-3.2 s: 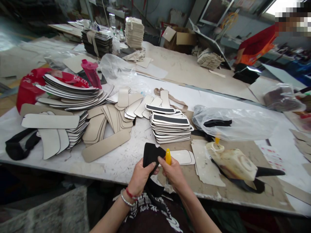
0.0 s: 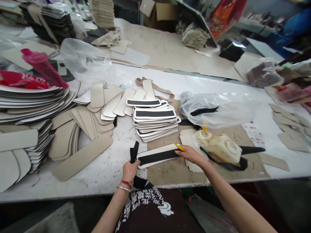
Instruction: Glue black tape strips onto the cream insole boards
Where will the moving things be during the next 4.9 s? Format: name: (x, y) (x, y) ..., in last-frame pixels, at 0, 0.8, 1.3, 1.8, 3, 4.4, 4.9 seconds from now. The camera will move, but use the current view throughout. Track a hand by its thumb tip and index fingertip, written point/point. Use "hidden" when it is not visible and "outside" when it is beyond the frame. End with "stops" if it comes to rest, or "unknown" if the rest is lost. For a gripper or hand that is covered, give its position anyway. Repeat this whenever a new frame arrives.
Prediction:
yellow-handled glue brush: (181, 148) (178, 146) (185, 148) (189, 154) (190, 154) (184, 129) (185, 143)
bunch of black tape strips: (134, 154) (135, 153) (135, 153) (128, 158) (124, 155) (126, 126) (131, 146)
black tape strip: (158, 157) (157, 155) (158, 155) (159, 156) (155, 154) (155, 126) (154, 118)
cream insole board: (158, 155) (158, 155) (159, 155) (159, 156) (155, 154) (156, 125) (154, 118)
left hand: (139, 161)/(139, 164) (143, 159)/(139, 164) (142, 159)/(140, 164) (137, 159)/(133, 169) (136, 154)/(131, 161) (134, 121)/(128, 133) (136, 148)/(133, 152)
right hand: (177, 151)/(177, 153) (175, 149)/(177, 150) (183, 148)/(184, 150) (180, 152)/(185, 155) (181, 149)/(183, 153) (181, 116)/(180, 123) (187, 134)/(178, 138)

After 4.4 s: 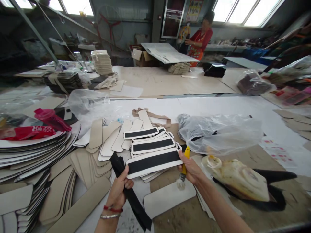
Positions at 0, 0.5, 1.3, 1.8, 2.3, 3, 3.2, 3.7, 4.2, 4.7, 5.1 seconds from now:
yellow-handled glue brush: (185, 165) (190, 184) (180, 205) (205, 200) (192, 214) (222, 190) (216, 189) (172, 217) (193, 208) (185, 218) (190, 212)
bunch of black tape strips: (121, 172) (130, 192) (143, 198) (143, 199) (143, 200) (144, 201) (143, 202) (143, 205) (143, 202) stops
black tape strip: (155, 162) (152, 152) stops
cream insole board: (155, 162) (152, 152) stops
left hand: (129, 164)/(124, 179) (136, 195)/(134, 200) (146, 209)/(145, 211) unknown
right hand: (178, 151)/(179, 158) (190, 172)/(182, 176) (174, 202)/(174, 202) (197, 199)/(195, 195) (188, 210)/(184, 203) (217, 189)/(212, 182) (215, 189)/(210, 184) (170, 216)/(167, 211) (189, 208)/(187, 203) (185, 216)/(178, 207) (189, 211)/(181, 203)

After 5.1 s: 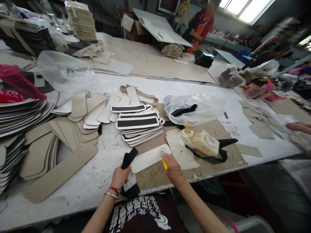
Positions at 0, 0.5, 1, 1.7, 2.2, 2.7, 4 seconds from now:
yellow-handled glue brush: (164, 162) (150, 166) (164, 160) (163, 159) (149, 168) (176, 149) (137, 162)
bunch of black tape strips: (128, 160) (128, 160) (128, 159) (121, 161) (131, 170) (134, 182) (121, 168)
black tape strip: hidden hidden hidden hidden (143, 154) (170, 159) (146, 169)
left hand: (130, 166)/(128, 174) (130, 166)/(128, 173) (131, 166)/(129, 173) (126, 166)/(124, 168) (134, 176)/(135, 181) (138, 186)/(137, 192) (124, 171)/(127, 173)
right hand: (164, 162)/(159, 157) (151, 167)/(147, 164) (161, 161)/(159, 159) (158, 159)/(156, 161) (143, 159)/(147, 162) (167, 145)/(170, 150) (136, 166)/(139, 165)

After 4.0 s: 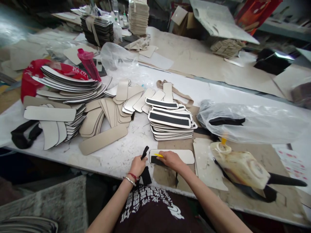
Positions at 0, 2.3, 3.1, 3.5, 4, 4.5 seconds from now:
yellow-handled glue brush: (160, 155) (188, 156) (185, 153) (183, 154) (189, 154) (194, 158)
black tape strip: (168, 164) (164, 157) (165, 157) (165, 157) (165, 156) (167, 158)
right hand: (158, 158)/(160, 158) (186, 157)/(186, 158) (185, 156)/(185, 156) (184, 156)/(184, 157) (187, 153)/(188, 157) (187, 156)/(190, 162)

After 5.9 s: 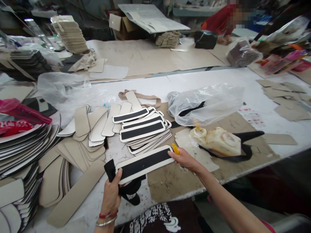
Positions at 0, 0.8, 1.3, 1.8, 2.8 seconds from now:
yellow-handled glue brush: (177, 152) (180, 153) (173, 128) (175, 128) (162, 150)
bunch of black tape strips: (111, 172) (112, 167) (112, 158) (112, 149) (95, 175)
black tape strip: (145, 164) (146, 161) (143, 131) (145, 130) (131, 139)
cream insole board: (145, 164) (146, 161) (143, 131) (145, 130) (131, 139)
right hand: (168, 153)/(172, 156) (169, 148)/(174, 155) (165, 124)/(167, 129) (168, 125)/(167, 128) (155, 150)/(160, 155)

